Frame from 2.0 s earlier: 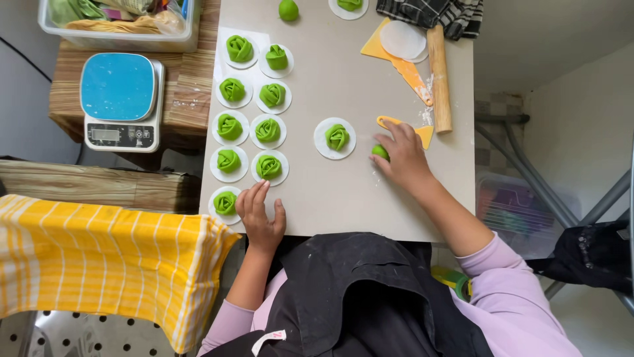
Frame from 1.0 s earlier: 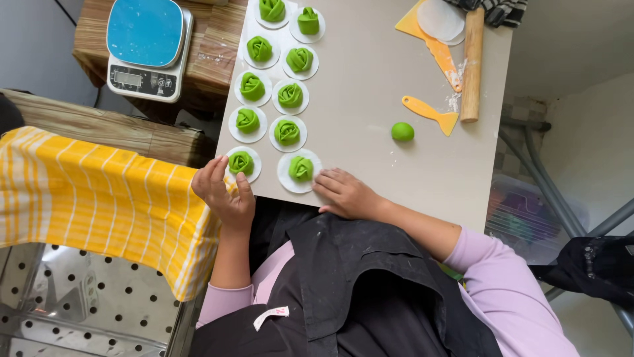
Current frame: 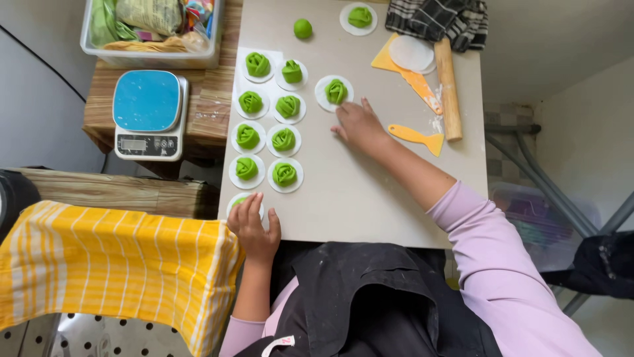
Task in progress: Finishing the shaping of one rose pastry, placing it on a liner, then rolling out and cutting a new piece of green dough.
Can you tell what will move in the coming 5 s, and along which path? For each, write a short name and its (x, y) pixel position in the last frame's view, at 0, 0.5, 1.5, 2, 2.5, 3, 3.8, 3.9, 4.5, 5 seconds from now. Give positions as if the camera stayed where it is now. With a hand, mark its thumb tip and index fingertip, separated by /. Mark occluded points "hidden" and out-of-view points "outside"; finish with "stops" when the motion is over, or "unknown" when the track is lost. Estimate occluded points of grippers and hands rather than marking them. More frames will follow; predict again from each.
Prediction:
green rose pastry on white paper liner: (335, 92) (326, 49) (329, 49) (331, 50) (324, 33) (317, 7) (332, 17) stops
piece of green dough: (391, 158) (391, 158) (391, 158) (391, 158) (391, 158) (391, 158) (417, 147) (420, 146) (384, 163) (384, 164)
green dough ball: (303, 29) (303, 29) (351, 55) (373, 68) (380, 81) stops
left hand: (271, 209)/(261, 194) (266, 200)/(258, 189) (264, 198)/(256, 188) (266, 201)/(257, 191) (266, 200)/(256, 189) (266, 198)/(257, 188) (406, 206)/(387, 170) (421, 214)/(404, 176) (361, 147)/(350, 123) (351, 136)/(346, 116)
right hand: (332, 128)/(337, 110) (320, 32)/(330, 39) (299, 18)/(297, 19) (366, 73)/(367, 67) (318, 75)/(325, 48) (303, 47)/(317, 23) (414, 148)/(419, 138) (419, 146)/(423, 136) (372, 165)/(386, 153) (398, 156)/(391, 150)

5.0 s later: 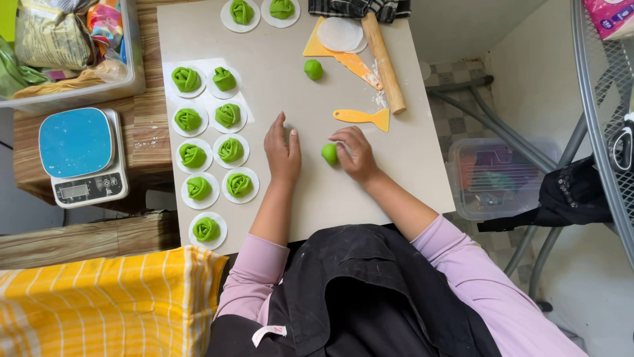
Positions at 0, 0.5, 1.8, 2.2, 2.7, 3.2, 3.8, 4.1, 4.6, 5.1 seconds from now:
piece of green dough: (331, 153) (330, 154) (323, 147) (321, 147) (325, 151) (334, 156) (313, 136) (326, 145) (348, 134) (376, 100)
wooden rolling pin: (383, 63) (383, 63) (383, 63) (383, 63) (383, 59) (347, 118) (375, 135) (332, 162) stops
left hand: (291, 132)/(281, 114) (338, 166)/(329, 147) (323, 158)/(327, 137) (327, 160)/(324, 136) (329, 161)/(331, 142) (335, 167)/(340, 146) (323, 143)/(310, 126) (334, 149)/(325, 135) (347, 155)/(330, 121) (319, 166)/(327, 139)
right hand: (338, 143)/(329, 139) (336, 139)/(343, 131) (342, 144)/(336, 132) (358, 132)/(355, 123) (388, 94)/(397, 67) (368, 147)/(374, 121) (397, 168)/(401, 143) (357, 181)/(350, 158) (343, 141)/(345, 122) (374, 108)/(369, 94)

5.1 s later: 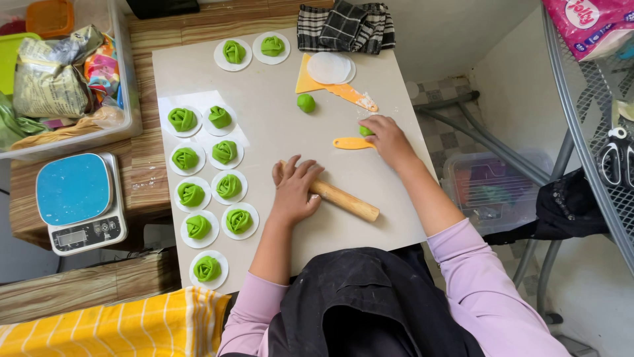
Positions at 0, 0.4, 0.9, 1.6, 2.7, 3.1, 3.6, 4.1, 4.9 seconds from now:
piece of green dough: (367, 129) (380, 123) (326, 186) (326, 183) (327, 186) (327, 186) (328, 183) (327, 180) (331, 177)
wooden rolling pin: (328, 193) (318, 179) (324, 162) (332, 179) (328, 166) (329, 181) (331, 186) (337, 152) (348, 131)
left hand: (316, 198)/(322, 170) (302, 191)/(304, 171) (303, 185)/(300, 166) (317, 195)/(307, 164) (312, 163)/(297, 137) (316, 189)/(303, 160) (322, 209)/(305, 179) (312, 184)/(317, 170) (319, 186)/(303, 155)
right hand: (365, 136)/(360, 124) (375, 131)/(375, 117) (323, 198)/(329, 177) (342, 158)/(338, 142) (337, 140)/(338, 121) (342, 167)/(342, 148) (337, 186)/(343, 156) (355, 165)/(356, 147) (358, 147)/(369, 131)

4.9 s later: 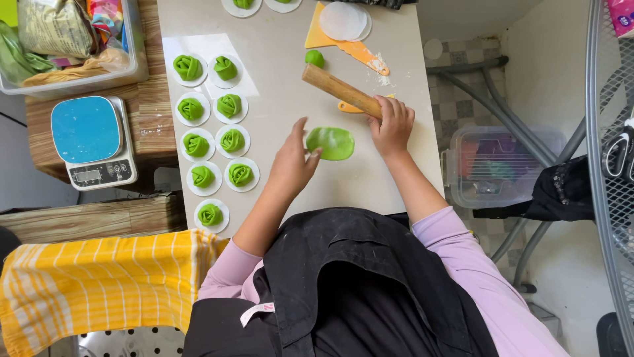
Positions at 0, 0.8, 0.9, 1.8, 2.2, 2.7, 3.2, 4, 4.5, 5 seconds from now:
piece of green dough: (330, 144) (330, 140) (329, 139) stops
wooden rolling pin: (354, 97) (338, 150) (339, 146) (329, 113) (332, 125) (336, 147) (336, 149) (326, 116) (331, 145) (335, 144)
left hand: (317, 151)/(305, 119) (315, 146)/(305, 124) (313, 140)/(302, 117) (303, 85)/(287, 60) (309, 110)/(293, 89) (314, 161)/(302, 137) (315, 167)/(300, 139) (307, 97)/(285, 69) (317, 158)/(295, 128) (321, 160)/(296, 127)
right hand: (362, 114)/(376, 98) (346, 163)/(353, 131) (346, 155)/(353, 123) (343, 84)/(348, 54) (348, 111)/(350, 84) (351, 157)/(355, 131) (349, 161)/(357, 132) (338, 92)/(342, 61) (345, 151)/(351, 124) (342, 152)/(350, 122)

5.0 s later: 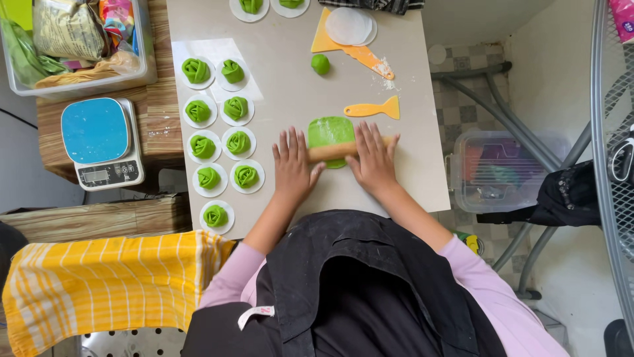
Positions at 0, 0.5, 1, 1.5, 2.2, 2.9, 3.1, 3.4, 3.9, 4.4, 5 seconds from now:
piece of green dough: (332, 141) (331, 143) (332, 141) (332, 142) (332, 143) (332, 141) (333, 142) (334, 143) (333, 140) (337, 157) (334, 152)
wooden rolling pin: (340, 150) (331, 121) (337, 158) (337, 153) (335, 136) (334, 132) (340, 150) (364, 111) stops
small orange plastic scraper: (374, 109) (374, 109) (374, 109) (373, 102) (375, 89) stops
left hand: (326, 165)/(301, 133) (316, 99)/(287, 71) (324, 176)/(311, 149) (312, 169)/(307, 151) (320, 138)/(301, 111) (318, 131)/(297, 100) (319, 163)/(295, 135) (316, 132)/(315, 112) (331, 120)/(328, 113) (333, 149)/(333, 144) (298, 152)/(291, 129)
right hand: (347, 158)/(355, 128) (338, 93)/(346, 65) (354, 167)/(353, 148) (384, 116)/(375, 105) (348, 119)/(352, 100) (342, 124)/(351, 96) (353, 159)/(359, 141) (371, 123)/(382, 109) (376, 122)/(379, 111) (340, 164)/(346, 142) (350, 124)/(350, 105)

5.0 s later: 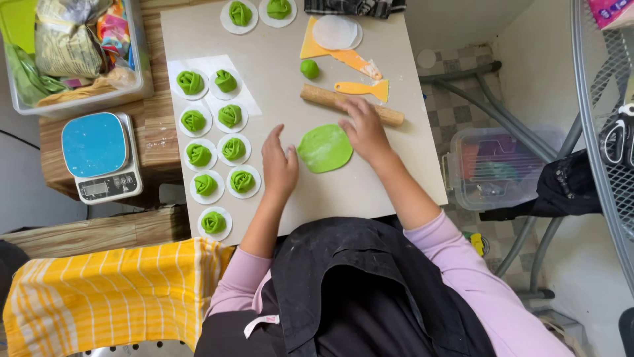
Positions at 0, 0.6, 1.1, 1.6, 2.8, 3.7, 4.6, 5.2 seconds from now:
piece of green dough: (325, 148) (325, 143) (325, 144) (323, 144) (326, 146) (324, 147) (315, 135) (322, 147)
wooden rolling pin: (353, 105) (334, 146) (322, 129) (325, 140) (321, 124) (316, 107) stops
left hand: (289, 149)/(281, 126) (318, 158)/(298, 132) (307, 115)/(285, 92) (314, 140)/(293, 116) (303, 133)/(294, 134) (306, 136)/(302, 132) (306, 123)/(305, 122) (329, 177)/(315, 150)
right hand: (338, 119)/(337, 100) (350, 149)/(341, 139) (325, 109)/(321, 89) (335, 135)/(336, 110) (344, 117)/(349, 101) (326, 125)/(325, 120) (329, 118)/(326, 117) (335, 169)/(336, 143)

